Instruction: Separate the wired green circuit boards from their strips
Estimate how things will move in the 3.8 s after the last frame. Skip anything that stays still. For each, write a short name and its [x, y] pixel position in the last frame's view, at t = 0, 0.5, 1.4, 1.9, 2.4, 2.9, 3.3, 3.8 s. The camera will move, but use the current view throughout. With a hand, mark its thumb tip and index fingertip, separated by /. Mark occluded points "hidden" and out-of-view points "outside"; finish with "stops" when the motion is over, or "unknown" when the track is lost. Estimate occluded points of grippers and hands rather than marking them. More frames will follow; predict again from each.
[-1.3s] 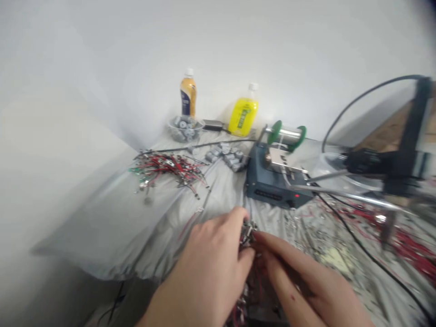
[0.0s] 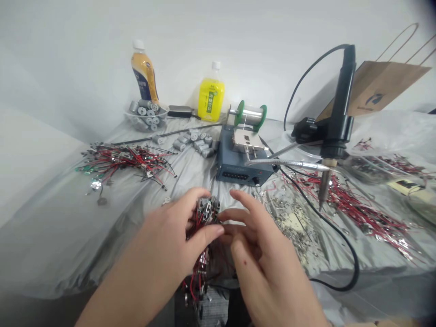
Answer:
bunch of red and black wires with small boards: [204, 227] [206, 225] [185, 210] [203, 212] [157, 200] [110, 105] [138, 162] [147, 164]
left hand: [211, 222]/[211, 199] [200, 227]/[213, 198] [188, 211]/[195, 188] [189, 218]/[208, 189] [175, 201]/[169, 165] [120, 109]/[149, 37] [148, 170]/[162, 154] [138, 166]/[141, 154]
right hand: [237, 234]/[226, 198] [234, 237]/[223, 192] [234, 232]/[216, 218] [233, 233]/[218, 217] [232, 230]/[216, 217] [237, 242]/[218, 233] [238, 246]/[220, 221] [238, 249]/[219, 224]

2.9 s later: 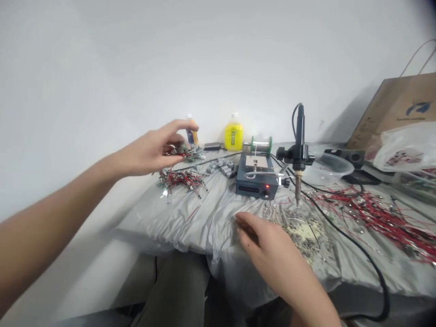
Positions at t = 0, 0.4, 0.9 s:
bunch of red and black wires with small boards: [183, 154] [186, 179] [190, 181]
left hand: [186, 155]/[195, 132] [191, 184]/[199, 175] [185, 182]/[187, 176]

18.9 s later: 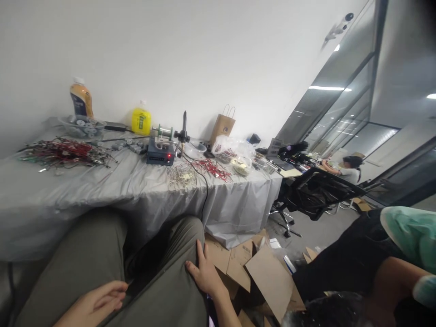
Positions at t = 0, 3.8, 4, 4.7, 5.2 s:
green circuit board panel with red wires: hidden hidden [145, 288] outside [104, 326]

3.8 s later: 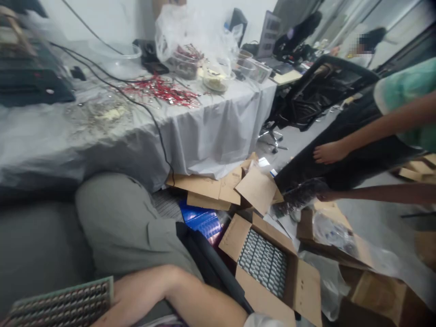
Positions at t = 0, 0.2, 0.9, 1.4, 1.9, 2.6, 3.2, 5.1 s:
green circuit board panel with red wires: hidden [56, 299] outside outside outside outside outside hidden

